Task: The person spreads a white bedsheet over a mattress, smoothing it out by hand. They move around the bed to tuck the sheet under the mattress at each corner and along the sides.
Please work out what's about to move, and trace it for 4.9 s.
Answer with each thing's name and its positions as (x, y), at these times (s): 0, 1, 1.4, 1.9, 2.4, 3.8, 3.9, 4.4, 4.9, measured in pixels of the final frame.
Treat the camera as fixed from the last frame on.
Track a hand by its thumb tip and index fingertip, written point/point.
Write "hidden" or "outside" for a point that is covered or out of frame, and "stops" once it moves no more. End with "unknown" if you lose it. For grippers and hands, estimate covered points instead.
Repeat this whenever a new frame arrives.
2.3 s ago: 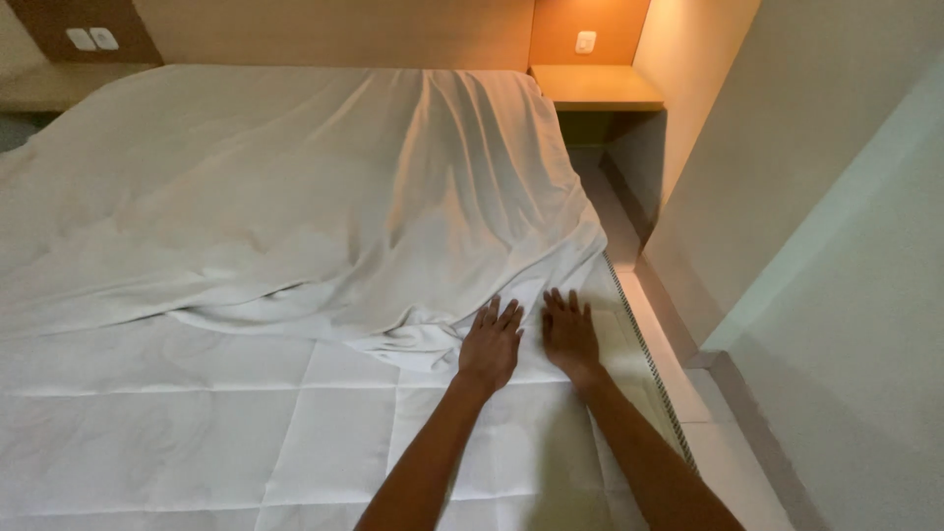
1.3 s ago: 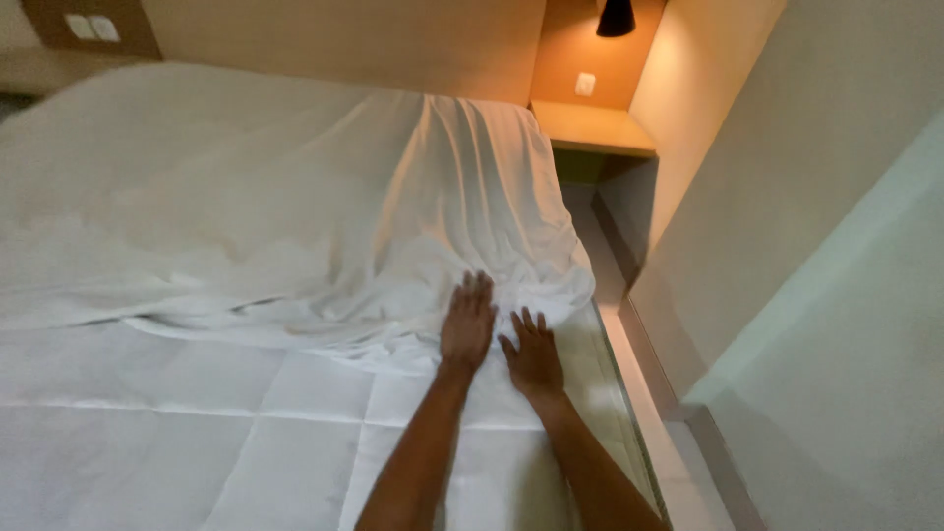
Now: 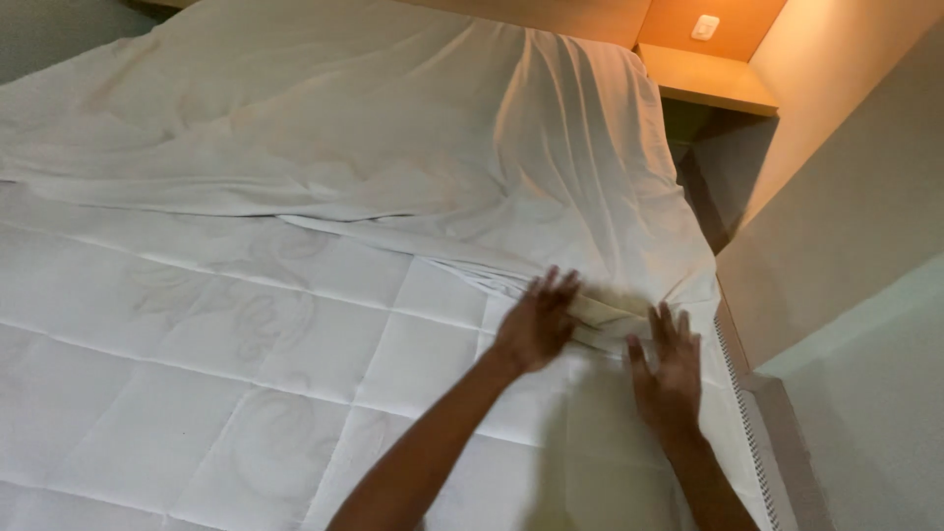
white bedsheet: (391, 118) (343, 101) (349, 124) (324, 144) (303, 144) (400, 145) stops
left hand: (573, 324)/(575, 282) (417, 218)/(412, 193) (411, 250)/(414, 228) (387, 289)/(392, 264) (375, 317)/(380, 292) (360, 115)/(342, 88) (332, 55)/(311, 27) outside outside
right hand: (629, 341)/(655, 309) (431, 225)/(443, 201) (428, 257)/(432, 235) (408, 299)/(411, 277) (399, 324)/(400, 302) (428, 101)/(461, 88) (421, 43)/(462, 35) outside outside

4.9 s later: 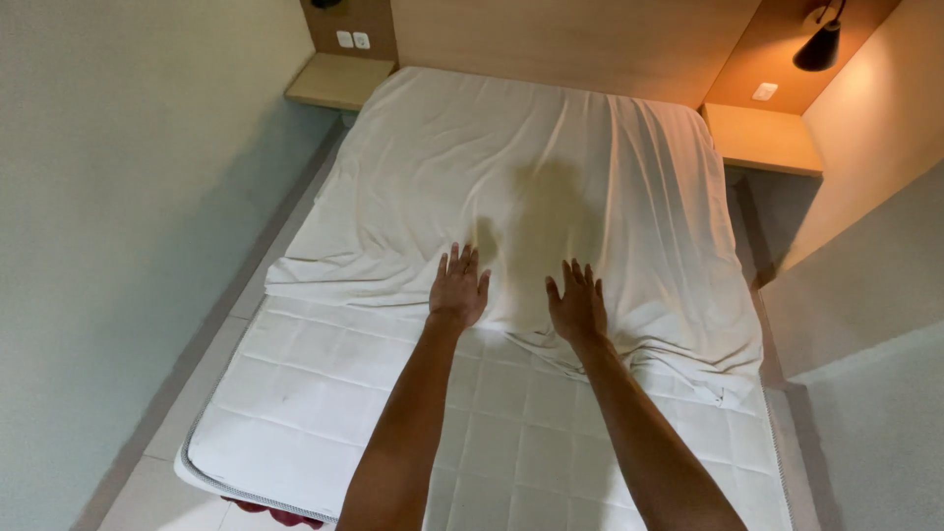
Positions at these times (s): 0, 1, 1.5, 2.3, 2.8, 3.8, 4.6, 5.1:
white bedsheet: (524, 202) (523, 216) (523, 218) (526, 218) (525, 204) (522, 189) (511, 208) (504, 192)
left hand: (487, 274)/(473, 248) (482, 306)/(484, 288) (487, 289)/(486, 271) (491, 314)/(499, 301) (483, 346)/(492, 333) (399, 296)/(395, 275) (389, 277)/(394, 260) (362, 328)/(370, 307)
right hand: (547, 279)/(567, 259) (514, 310)/(516, 295) (513, 297)/(519, 283) (504, 319)/(504, 304) (500, 354)/(497, 333) (408, 293)/(421, 276) (404, 278)/(408, 264) (379, 327)/(383, 312)

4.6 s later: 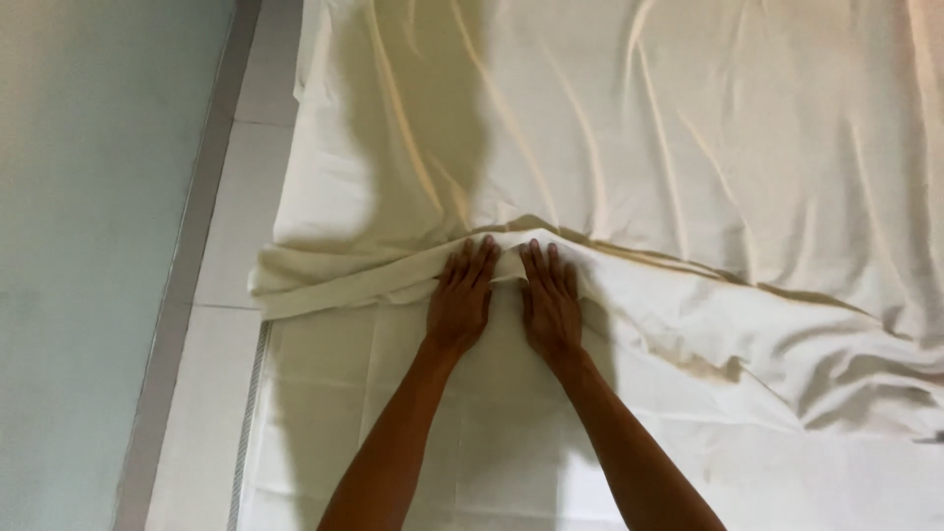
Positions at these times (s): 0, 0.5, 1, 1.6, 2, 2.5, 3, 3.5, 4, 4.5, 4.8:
white bedsheet: (693, 74) (752, 39) (703, 42) (703, 42) (647, 93) (653, 58) (701, 41) (691, 85) stops
left hand: (489, 284)/(494, 245) (480, 436)/(489, 391) (396, 466)/(376, 415) (302, 420)/(292, 374) (310, 322)/(302, 275) (289, 335)/(301, 300) (283, 452)/(294, 405) (329, 497)/(318, 432) outside unknown
right hand: (526, 286)/(529, 251) (523, 434)/(520, 393) (445, 481)/(460, 424) (309, 452)/(336, 394) (323, 325)/(342, 274) (323, 346)/(316, 300) (299, 505)/(296, 448) outside/(417, 513) unknown

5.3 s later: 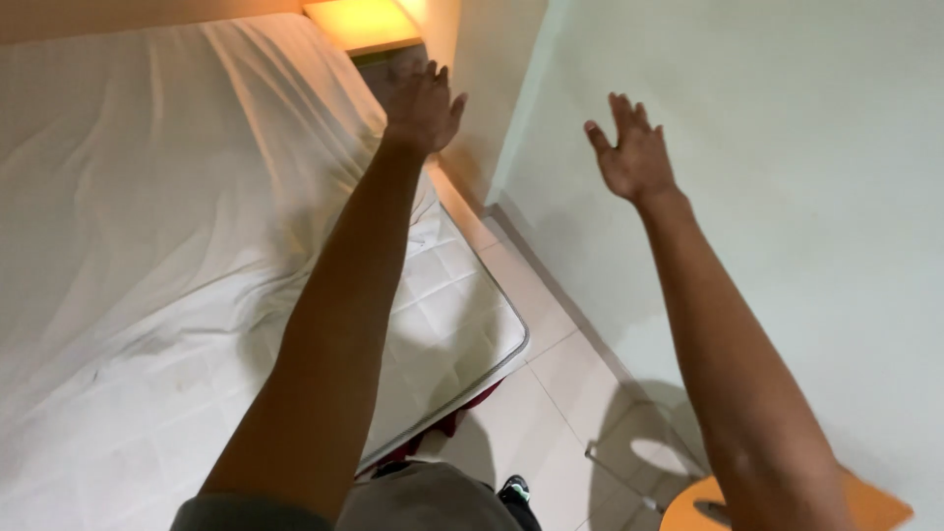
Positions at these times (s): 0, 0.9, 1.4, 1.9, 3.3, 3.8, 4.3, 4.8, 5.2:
white bedsheet: (140, 184) (140, 184) (140, 184) (140, 184) (236, 181) (244, 190) (241, 187) (272, 196) (271, 203)
left hand: (464, 94)/(441, 67) (419, 110)/(387, 99) (398, 149)/(368, 141) (378, 234)/(356, 221) (358, 217)/(342, 204) (369, 224)/(351, 211) (372, 233)/(359, 221) (393, 253)/(382, 241) (389, 251)/(375, 235)
right hand: (589, 126)/(616, 93) (517, 71)/(520, 43) (464, 98)/(458, 75) (398, 216)/(393, 193) (383, 198)/(375, 185) (382, 211)/(377, 189) (395, 218)/(388, 205) (417, 235)/(408, 223) (415, 240)/(407, 224)

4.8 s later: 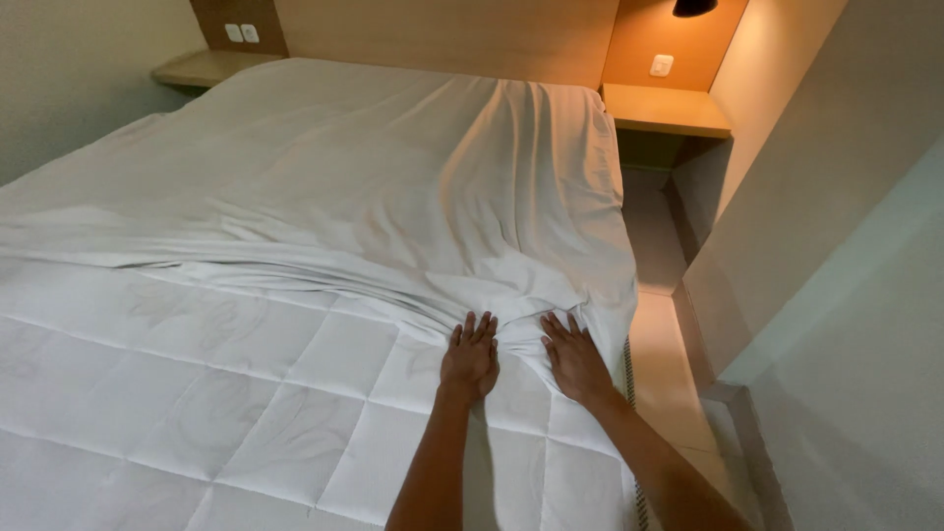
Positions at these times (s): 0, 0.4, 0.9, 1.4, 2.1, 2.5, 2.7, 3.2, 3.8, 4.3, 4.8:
white bedsheet: (369, 170) (351, 167) (344, 177) (356, 166) (329, 157) (313, 158) (314, 162) (318, 158) (331, 177) (316, 182) (329, 196)
left hand: (493, 347)/(492, 321) (483, 338)/(480, 302) (368, 324)/(363, 296) (400, 265)/(396, 251) (368, 276)/(358, 249) (346, 300)/(344, 277) (347, 300)/(348, 279) (350, 311)/(352, 291) (344, 338)/(345, 318) (344, 343)/(344, 321) (348, 350)/(345, 323)
right hand: (547, 340)/(546, 317) (530, 341)/(535, 310) (386, 338)/(404, 308) (430, 271)/(432, 254) (360, 291)/(379, 262) (352, 302)/(361, 281) (359, 304)/(365, 285) (371, 314)/(371, 296) (366, 347)/(363, 320) (368, 351)/(362, 323) (361, 355)/(371, 331)

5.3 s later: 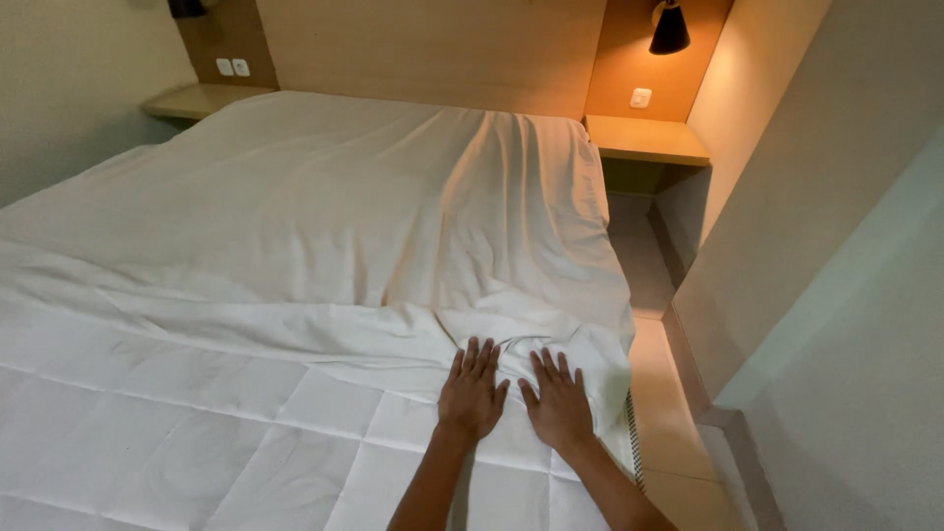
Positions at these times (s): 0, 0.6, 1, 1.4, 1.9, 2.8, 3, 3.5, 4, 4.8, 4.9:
white bedsheet: (361, 199) (361, 200) (380, 169) (388, 202) (411, 193) (384, 205) (364, 201) (345, 204) (345, 151) stops
left hand: (505, 380)/(492, 344) (513, 336)/(513, 306) (524, 328)/(526, 304) (544, 327)/(543, 303) (553, 353)/(558, 330) (582, 425)/(585, 387) (528, 356)/(520, 320) (438, 355)/(423, 328) (429, 316)/(412, 292) unknown
right hand: (523, 385)/(535, 352) (546, 322)/(547, 303) (556, 319)/(556, 299) (556, 326)/(564, 303) (570, 355)/(568, 332) (610, 425)/(598, 389) (563, 361)/(562, 322) (461, 381)/(466, 347) (476, 289)/(485, 267) outside outside

